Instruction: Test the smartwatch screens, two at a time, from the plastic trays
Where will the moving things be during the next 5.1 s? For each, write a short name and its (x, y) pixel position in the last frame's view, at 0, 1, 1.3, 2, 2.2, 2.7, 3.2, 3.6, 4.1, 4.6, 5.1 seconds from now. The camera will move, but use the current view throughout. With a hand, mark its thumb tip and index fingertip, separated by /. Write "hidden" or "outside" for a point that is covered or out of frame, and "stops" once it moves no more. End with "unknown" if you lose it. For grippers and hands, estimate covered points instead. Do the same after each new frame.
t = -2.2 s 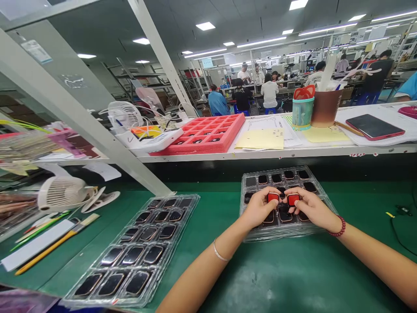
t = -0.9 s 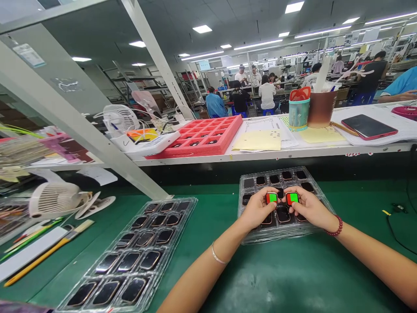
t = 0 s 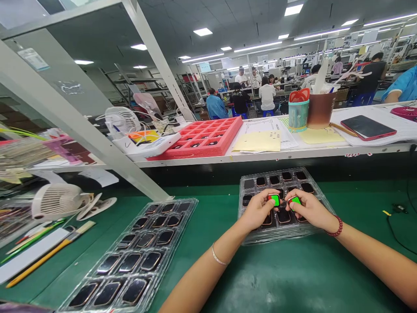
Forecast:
square smartwatch with rose-gold rim: (274, 200) (274, 200) (271, 201) (267, 191) (260, 184) (271, 195) (275, 200) (274, 201) (275, 202) (274, 201) (273, 204)
square smartwatch with rose-gold rim: (295, 202) (293, 200) (291, 201) (295, 190) (298, 182) (292, 193) (293, 200) stops
left hand: (277, 200)/(279, 194) (277, 208)/(281, 194) (276, 204)/(278, 196) (275, 200)/(270, 182) (256, 180)/(270, 185) (277, 207)/(274, 188) (277, 206)/(280, 193) (278, 208)/(280, 192) (278, 211)/(282, 195) (278, 210)/(281, 194) (279, 202)/(281, 199)
right hand: (288, 204)/(286, 202) (293, 209)/(284, 195) (291, 204)/(283, 194) (293, 197)/(290, 181) (304, 178)/(290, 185) (291, 203)/(288, 186) (290, 207)/(285, 198) (291, 208)/(284, 198) (292, 208)/(285, 199) (292, 207)/(285, 200) (291, 204)/(285, 201)

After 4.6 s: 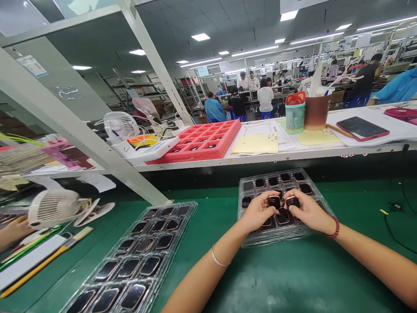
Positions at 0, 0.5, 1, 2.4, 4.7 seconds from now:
square smartwatch with rose-gold rim: (293, 203) (292, 204) (293, 204) (293, 203) (312, 197)
right hand: (291, 208)/(284, 201) (290, 205)/(285, 202) (290, 208)/(284, 202) (299, 196)/(285, 192) (310, 210)/(298, 187)

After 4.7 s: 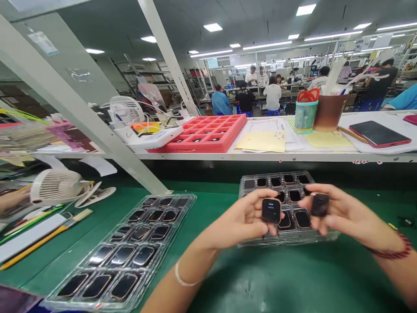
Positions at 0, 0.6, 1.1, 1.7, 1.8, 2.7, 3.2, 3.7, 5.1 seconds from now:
square smartwatch with rose-gold rim: (271, 210) (271, 205) (271, 198) (277, 206) (278, 206) (278, 205) (272, 204) (251, 181) (248, 184)
square smartwatch with rose-gold rim: (320, 205) (299, 209) (297, 203) (292, 205) (292, 206) (291, 206) (297, 208) (294, 209) (176, 206)
left hand: (262, 233)/(271, 213) (278, 213)/(278, 200) (276, 207)/(276, 187) (279, 209)/(280, 194) (279, 209)/(280, 194) (279, 210)/(280, 196) (277, 211)/(279, 197) (254, 183)/(256, 181) (199, 204)/(200, 200)
right hand: (317, 219)/(304, 192) (298, 214)/(287, 200) (299, 208)/(289, 191) (295, 210)/(287, 197) (294, 210)/(286, 197) (293, 212)/(285, 199) stops

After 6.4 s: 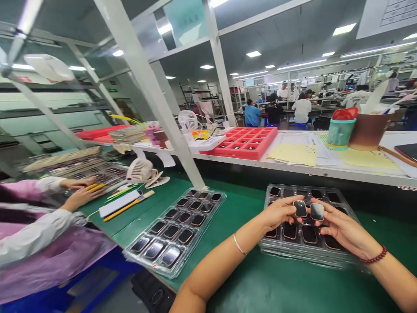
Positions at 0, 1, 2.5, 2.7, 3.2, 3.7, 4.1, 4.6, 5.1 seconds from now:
square smartwatch with rose-gold rim: (317, 211) (321, 216) (321, 218) (323, 220) (321, 216) (321, 217) (321, 217) (321, 216) (321, 219)
left hand: (300, 209)/(305, 198) (301, 211)/(304, 206) (302, 215)/(304, 209) (303, 214)/(305, 210) (299, 214)/(302, 207) (301, 218)/(302, 204) (304, 215)/(302, 200) (301, 219)/(304, 202) (301, 213)/(305, 211)
right hand: (321, 213)/(313, 201) (320, 213)/(313, 209) (318, 216)/(312, 213) (319, 213)/(313, 213) (319, 217)/(313, 210) (319, 224)/(311, 209) (318, 220)/(311, 207) (320, 224)/(312, 208) (319, 218)/(312, 213)

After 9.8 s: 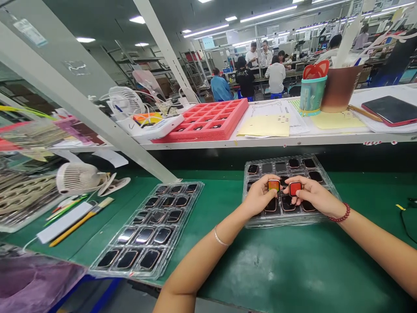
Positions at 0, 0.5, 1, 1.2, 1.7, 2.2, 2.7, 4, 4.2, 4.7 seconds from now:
left hand: (279, 192)/(281, 180) (280, 193)/(280, 179) (280, 190)/(280, 182) (281, 189)/(281, 183) (277, 183)/(280, 185) (278, 189)/(281, 181) (278, 193)/(280, 181) (279, 189)/(283, 180) (277, 195)/(284, 179) (277, 195)/(283, 181)
right hand: (294, 193)/(286, 183) (293, 197)/(285, 184) (293, 199)/(282, 190) (292, 197)/(283, 191) (292, 192)/(288, 193) (292, 195)/(287, 188) (294, 200)/(286, 187) (293, 194)/(291, 193) (293, 196)/(289, 187) (294, 199)/(289, 191)

